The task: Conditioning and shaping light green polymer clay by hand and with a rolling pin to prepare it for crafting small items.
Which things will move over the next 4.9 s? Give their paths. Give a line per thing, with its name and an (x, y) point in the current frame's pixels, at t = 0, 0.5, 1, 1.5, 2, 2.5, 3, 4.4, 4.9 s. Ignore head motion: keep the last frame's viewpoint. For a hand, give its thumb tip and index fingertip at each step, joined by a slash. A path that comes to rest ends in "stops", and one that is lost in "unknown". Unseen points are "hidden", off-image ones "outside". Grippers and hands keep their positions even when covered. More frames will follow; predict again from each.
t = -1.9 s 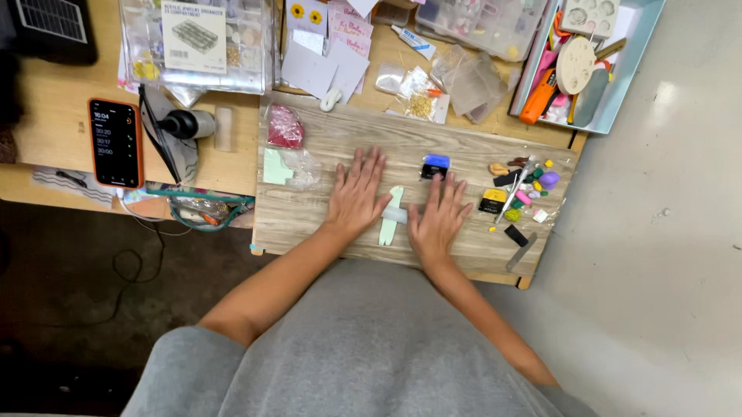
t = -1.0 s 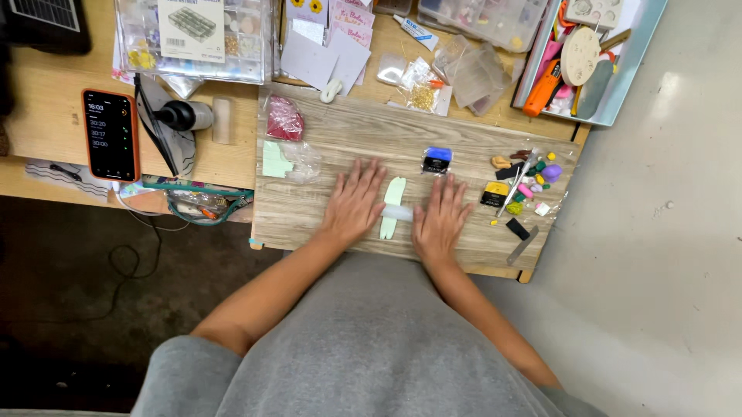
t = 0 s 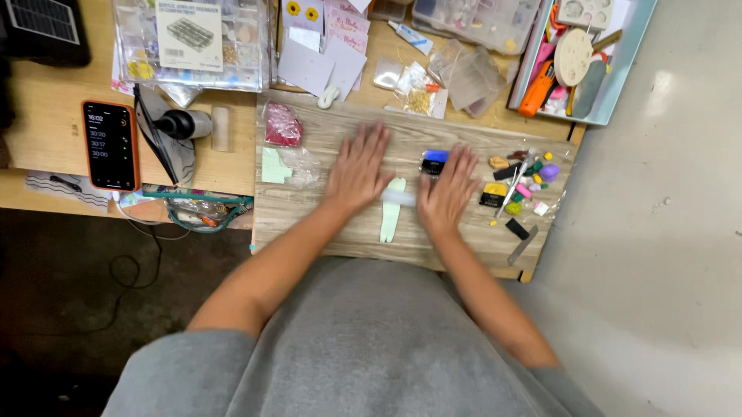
translucent white rolling pin: (399, 198) (402, 183) (404, 185) (402, 183) (401, 189) (387, 225) (389, 236) (391, 229) (391, 221)
left hand: (394, 169)/(389, 127) (401, 142)/(390, 101) (403, 149)/(395, 106) (402, 145)/(391, 104) (389, 158)/(383, 121) (364, 229)/(363, 209) (362, 216)/(369, 189) (384, 215)/(378, 181) (386, 201)/(379, 165)
right hand: (422, 171)/(454, 144) (434, 143)/(477, 119) (431, 155)/(469, 129) (436, 154)/(474, 131) (432, 171)/(452, 146) (415, 234)/(417, 218) (423, 215)/(438, 195) (410, 213)/(431, 184) (405, 197)/(432, 165)

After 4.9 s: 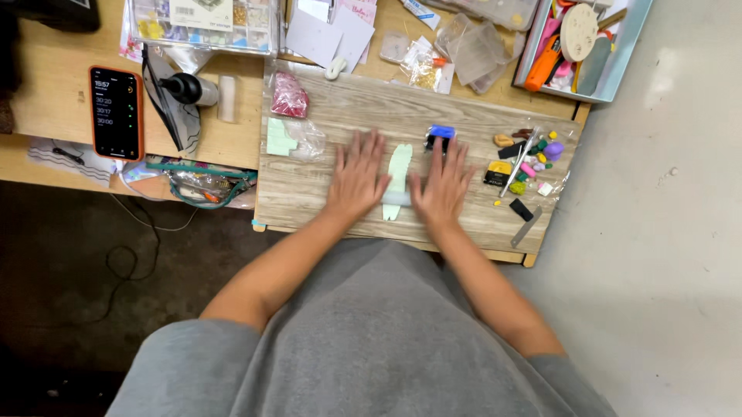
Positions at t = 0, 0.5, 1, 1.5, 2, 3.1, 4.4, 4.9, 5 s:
translucent white rolling pin: (397, 198) (397, 186) (395, 192) (389, 221) (384, 238) (393, 220) (392, 208) (390, 213) (392, 218)
left hand: (391, 177)/(386, 140) (394, 147)/(379, 108) (385, 144)/(367, 110) (372, 185)/(366, 152) (378, 217)/(370, 181) (384, 190)/(376, 153) (390, 161)/(379, 123) (388, 175)/(375, 140) (387, 177)/(381, 143)
right hand: (411, 175)/(437, 143) (418, 145)/(453, 115) (427, 151)/(453, 126) (427, 185)/(445, 160) (414, 220)/(422, 224) (418, 196)/(442, 170) (415, 170)/(450, 144) (411, 193)/(438, 164) (400, 215)/(414, 183)

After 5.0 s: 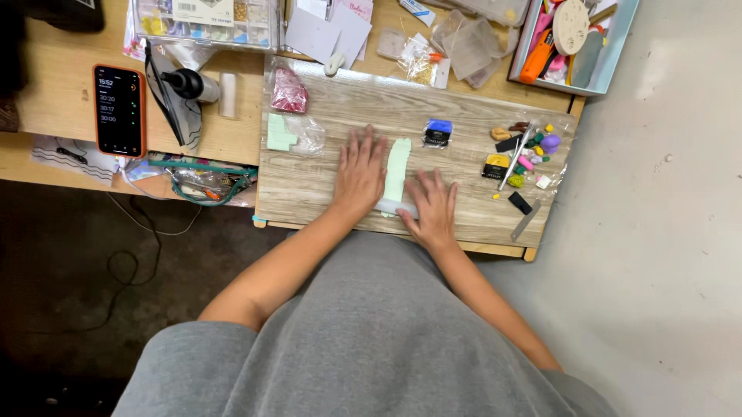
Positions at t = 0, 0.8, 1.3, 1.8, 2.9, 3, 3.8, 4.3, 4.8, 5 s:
translucent white rolling pin: (392, 207) (457, 204) (449, 191) (413, 197) (393, 192) (395, 186) (395, 184) (402, 174) (399, 162) (399, 170)
flattened light green clay piece: (395, 176) (396, 190) (396, 193) (393, 185) stops
left hand: (387, 167)/(381, 133) (400, 170)/(397, 162) (393, 205)/(392, 202) (384, 210)/(385, 189) (384, 163)/(373, 128) (386, 164)/(377, 130) (386, 165)/(379, 127) (402, 141)/(394, 99) (396, 119)/(378, 79) (399, 136)/(385, 94)
right hand: (400, 204)/(414, 173) (461, 230)/(475, 224) (455, 219)/(470, 213) (426, 210)/(439, 197) (419, 167)/(443, 138) (417, 166)/(440, 134) (416, 163)/(442, 134) (424, 142)/(455, 111) (431, 120)/(466, 97) (419, 136)/(451, 105)

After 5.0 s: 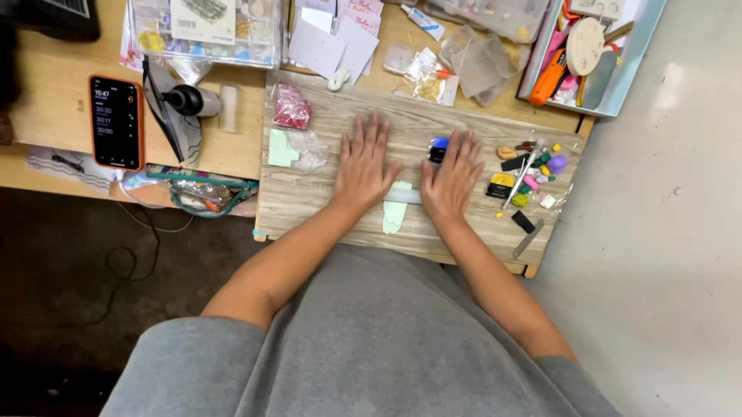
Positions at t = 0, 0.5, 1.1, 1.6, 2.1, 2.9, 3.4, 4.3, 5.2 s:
translucent white rolling pin: (402, 196) (403, 191) (402, 198) (399, 211) (400, 214) (403, 215) (401, 219) (401, 221) (394, 232)
left hand: (404, 163)/(391, 120) (404, 152)/(389, 111) (407, 164)/(393, 123) (386, 174)/(367, 135) (386, 184)/(371, 146) (399, 179)/(385, 136) (403, 195)/(393, 154) (389, 189)/(377, 153) (385, 201)/(375, 162)
right hand: (424, 161)/(457, 133) (426, 154)/(460, 126) (423, 165)/(457, 138) (429, 183)/(458, 156) (433, 189)/(469, 165) (429, 182)/(465, 158) (418, 198)/(445, 169) (420, 203)/(446, 173) (419, 205)/(449, 181)

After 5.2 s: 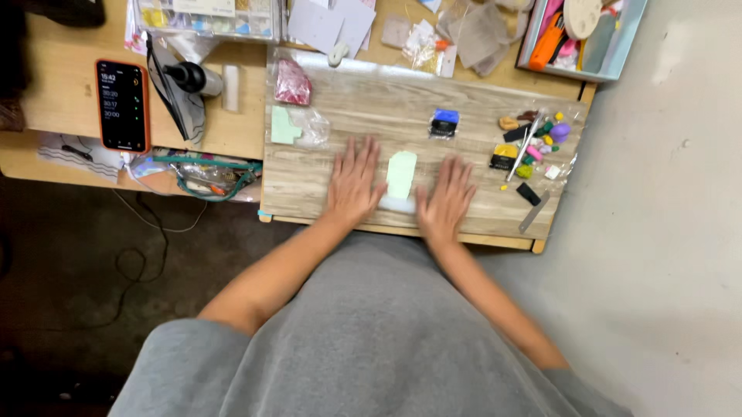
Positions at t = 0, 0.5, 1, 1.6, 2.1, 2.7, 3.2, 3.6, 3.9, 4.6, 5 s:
translucent white rolling pin: (397, 204) (398, 200) (400, 189) (396, 198) (399, 194) (399, 191) (399, 193) (399, 206) (406, 217) (466, 202) (462, 200)
left hand: (387, 173)/(375, 134) (389, 177)/(379, 141) (397, 153)/(387, 114) (396, 175)/(384, 136) (403, 165)/(388, 124) (400, 150)/(385, 110) (398, 153)/(385, 117) (397, 172)/(401, 143) (399, 157)/(399, 153) (406, 178)/(408, 155) (399, 182)/(405, 178)
right hand: (421, 177)/(450, 150) (414, 176)/(440, 147) (419, 156)/(454, 125) (411, 177)/(437, 147) (411, 162)/(438, 128) (417, 157)/(449, 129) (419, 160)/(446, 130) (404, 218)/(411, 197) (421, 233)/(430, 219) (468, 229)/(478, 223) (465, 228)/(475, 223)

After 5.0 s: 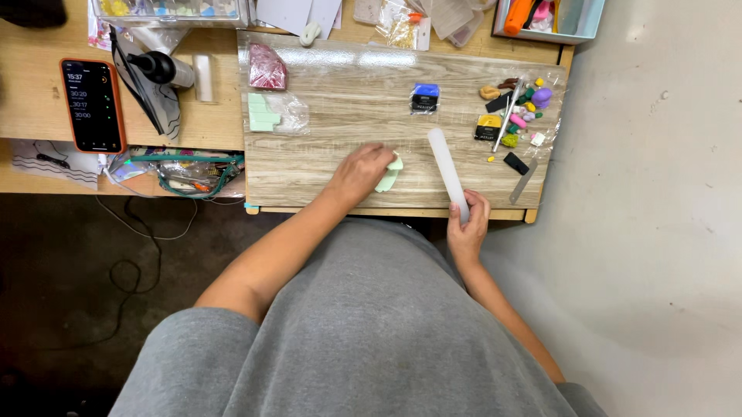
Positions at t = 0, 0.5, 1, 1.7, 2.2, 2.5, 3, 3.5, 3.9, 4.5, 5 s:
translucent white rolling pin: (449, 175) (447, 174) (442, 174) (435, 173) (438, 173) (436, 173) (432, 175) (415, 157) (380, 179) (386, 173) (387, 163)
left hand: (385, 164)/(391, 159) (385, 161)/(394, 153) (401, 197)/(397, 153) (388, 146)/(386, 145) (383, 157)/(386, 148) (388, 153)/(387, 147) (387, 181)/(384, 169) (365, 180)/(373, 160) (364, 158)/(356, 124) (370, 144)/(357, 108) (375, 141)/(367, 104)
right hand: (454, 203)/(464, 197) (452, 201)/(462, 195) (448, 201)/(457, 195) (440, 200)/(450, 194) (443, 199)/(452, 193) (442, 200)/(452, 193) (439, 201)/(449, 195) (432, 180)/(443, 172) (392, 178)/(399, 154) (409, 141)/(430, 109) (405, 135)/(425, 102)

